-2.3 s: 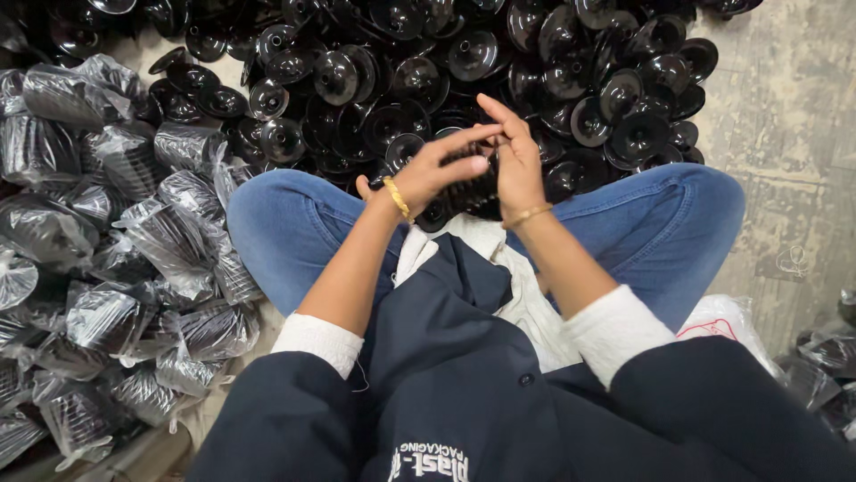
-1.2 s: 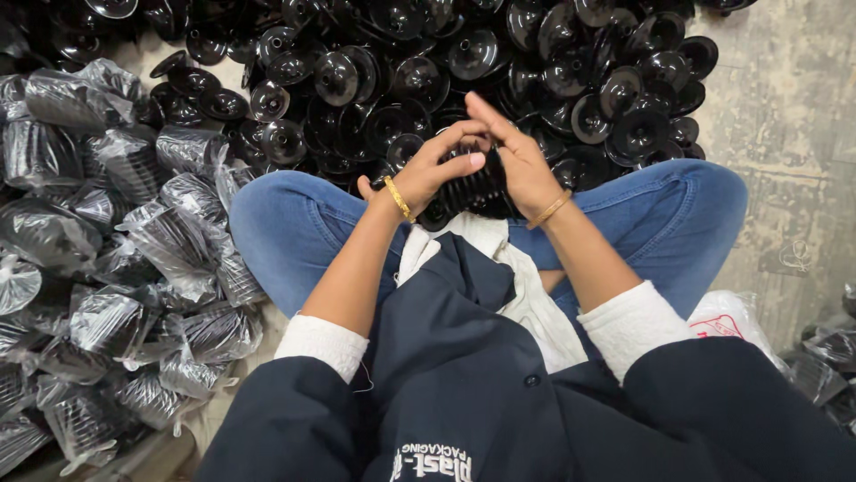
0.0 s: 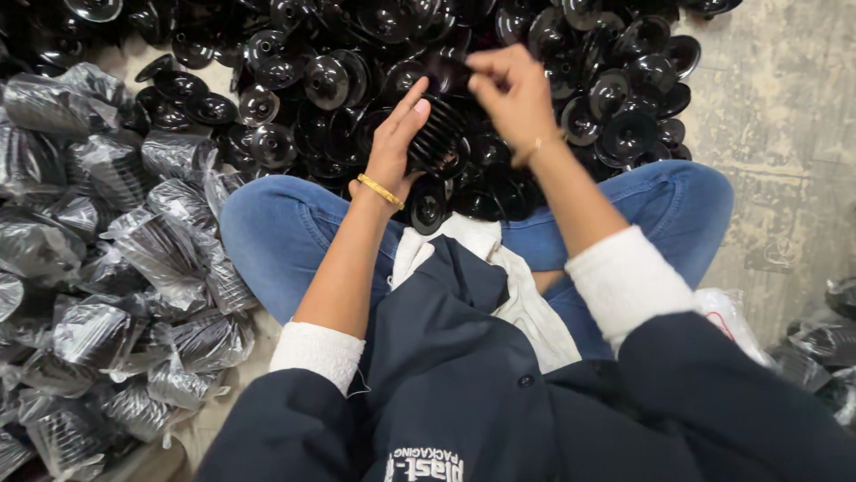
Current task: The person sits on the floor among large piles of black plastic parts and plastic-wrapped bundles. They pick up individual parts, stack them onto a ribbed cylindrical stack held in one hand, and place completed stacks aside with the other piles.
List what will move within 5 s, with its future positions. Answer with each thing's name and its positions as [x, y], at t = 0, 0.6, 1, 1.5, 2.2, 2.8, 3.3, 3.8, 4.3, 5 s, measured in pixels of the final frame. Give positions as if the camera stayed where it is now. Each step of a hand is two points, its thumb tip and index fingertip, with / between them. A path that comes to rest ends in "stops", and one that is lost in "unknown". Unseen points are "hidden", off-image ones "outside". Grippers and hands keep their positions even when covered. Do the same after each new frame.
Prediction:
stack of black plastic discs: [436, 131] [435, 131] [442, 134] [440, 133] [461, 156] [452, 151] [456, 152] [456, 151] [509, 147] [779, 105]
left hand: [421, 108]/[429, 81] [425, 107]/[437, 85] [434, 112]/[445, 87] [434, 111]/[444, 85] [459, 132]/[471, 99] [442, 118]/[468, 108] [443, 117]/[469, 110] [440, 118]/[465, 109] [442, 122]/[476, 103] [410, 123]/[423, 116]
right hand: [473, 78]/[473, 60] [502, 88]/[510, 65] [515, 71]/[513, 64] [529, 81]/[512, 76] [492, 113]/[490, 106] [499, 149]/[493, 128] [485, 160]/[489, 128] [474, 168]/[490, 125] [493, 185]/[513, 121] [752, 130]/[811, 139]

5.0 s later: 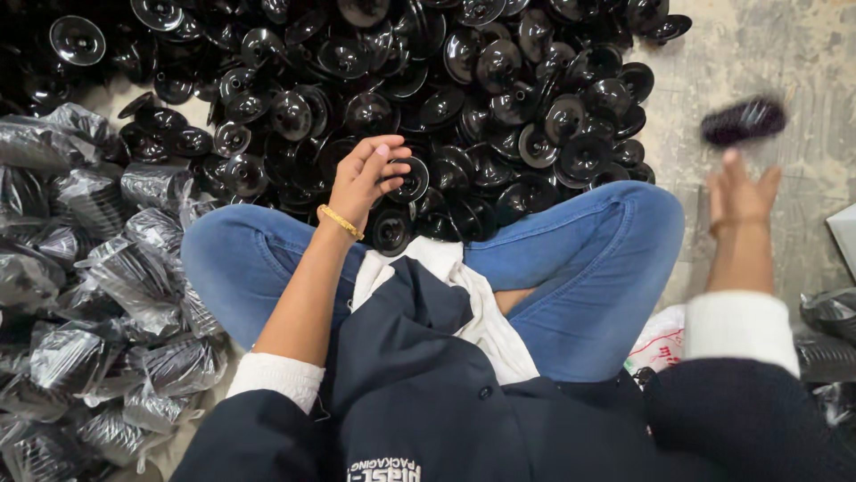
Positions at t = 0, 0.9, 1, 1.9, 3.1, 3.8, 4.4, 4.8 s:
stack of black plastic discs: [744, 122] [760, 13] stops
stack of black plastic discs: hidden [410, 179] [392, 164] [411, 170] [412, 164] [396, 167] stops
left hand: [384, 148]/[398, 141] [419, 163]/[413, 131] [398, 154]/[379, 120] [427, 156]/[411, 123] [405, 141]/[407, 133] [387, 135]/[392, 134] [396, 141]/[401, 128] [395, 137]/[393, 123]
right hand: [724, 145]/[786, 152] [434, 186]/[423, 171] [445, 131]/[432, 115] [454, 178]/[438, 159] [444, 152]/[436, 137] [442, 88]/[429, 80] [435, 174]/[426, 157] [424, 63]/[423, 14]

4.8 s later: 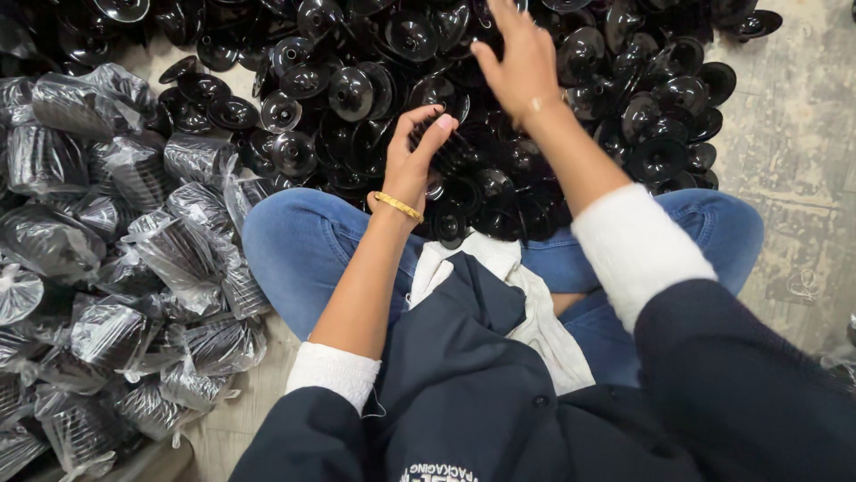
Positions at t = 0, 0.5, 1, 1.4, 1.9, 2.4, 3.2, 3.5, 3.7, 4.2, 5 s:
stack of black plastic discs: [443, 150] [457, 151] [466, 152] [477, 149] [481, 151] [489, 157] [491, 155] [490, 153] [490, 148] [657, 144] outside
left hand: [445, 122]/[441, 107] [457, 130]/[458, 104] [467, 135]/[472, 113] [457, 128]/[473, 116] [457, 121]/[486, 117] [459, 124]/[496, 116] [462, 124]/[495, 114] [461, 125]/[491, 114] [466, 131]/[479, 109] [467, 159]/[498, 130] [418, 140]/[421, 130]
right hand: [481, 44]/outside [490, 169]/[476, 133] [616, 87]/[624, 71] [519, 150]/[519, 127] [520, 166]/[520, 135] [531, 168]/[532, 128] [505, 180]/[530, 125] [493, 186]/[530, 123] [498, 187]/[531, 118] [617, 182]/[667, 133] [755, 120]/[811, 91]

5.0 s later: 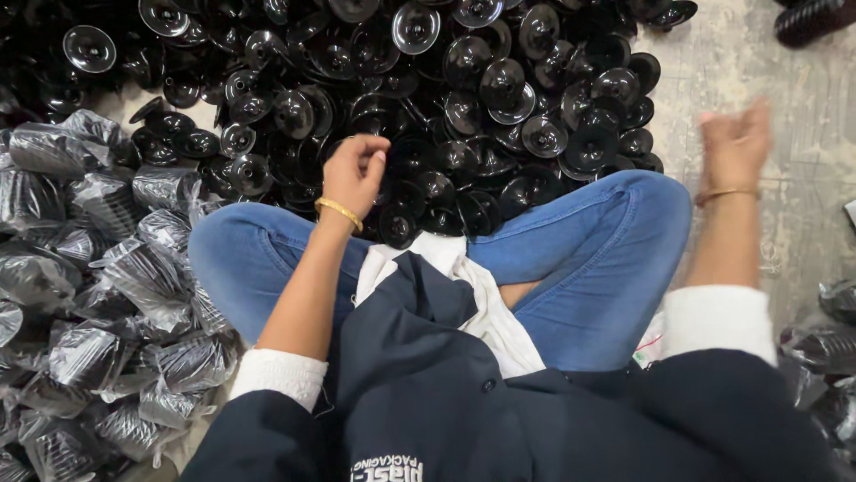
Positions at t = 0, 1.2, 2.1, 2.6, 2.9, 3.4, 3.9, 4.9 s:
stack of black plastic discs: hidden [414, 154] [430, 136] [429, 152] [454, 155] [458, 147] [461, 145] [413, 155]
left hand: [380, 154]/[383, 145] [395, 150]/[408, 129] [430, 149]/[421, 107] [440, 156]/[432, 118] [339, 378]/[362, 280] outside outside [421, 161]/[398, 117]
right hand: [706, 104]/[755, 71] [489, 146]/[489, 125] [443, 151]/[441, 122] [434, 186]/[442, 136] [465, 172]/[471, 130] [472, 160]/[478, 119] [473, 158]/[479, 118] [437, 179]/[435, 145]

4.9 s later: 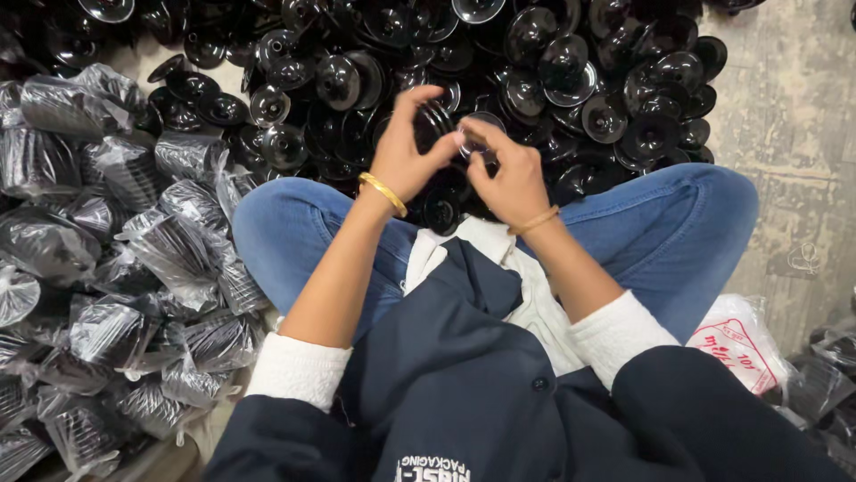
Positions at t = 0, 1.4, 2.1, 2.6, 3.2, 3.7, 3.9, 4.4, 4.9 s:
stack of black plastic discs: [448, 134] [462, 131] stops
left hand: [457, 141]/[436, 92] [491, 150]/[474, 102] [484, 141]/[469, 99] [485, 141]/[455, 100] [477, 132]/[461, 97] [487, 139]/[472, 100] [480, 134]/[466, 92] [476, 127]/[469, 91] [467, 122]/[462, 92]
right hand: [470, 161]/[470, 124] [555, 116]/[567, 97] [496, 157]/[497, 146] [505, 83]/[535, 67] [484, 158]/[481, 120] [562, 85]/[577, 71] [507, 122]/[506, 101] [533, 89]/[523, 63] [505, 139]/[498, 119]

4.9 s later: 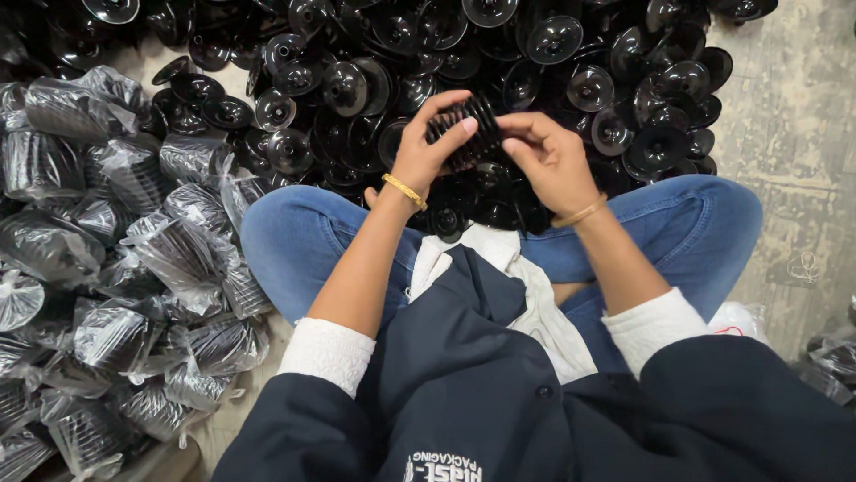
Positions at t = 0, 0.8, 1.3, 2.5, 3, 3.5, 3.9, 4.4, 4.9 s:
stack of black plastic discs: [464, 133] [472, 128] [485, 135] [487, 132] [793, 143] [767, 121] hidden hidden hidden
black plastic disc: hidden hidden hidden hidden hidden hidden [517, 126] [502, 117] [552, 136]
left hand: [471, 127]/[467, 96] [442, 99]/[466, 100] [447, 96]/[487, 98] [448, 97]/[484, 98] [431, 100]/[465, 91] [439, 114]/[463, 109] [440, 115]/[460, 111] [421, 106]/[427, 97] [455, 137]/[461, 113]
right hand: [510, 145]/[503, 124] [515, 141]/[510, 106] [525, 146]/[524, 97] [491, 169]/[527, 92] [756, 152]/[806, 134] [745, 136]/[804, 129] [675, 80]/[722, 30] [495, 135]/[494, 110] [556, 142]/[566, 129]

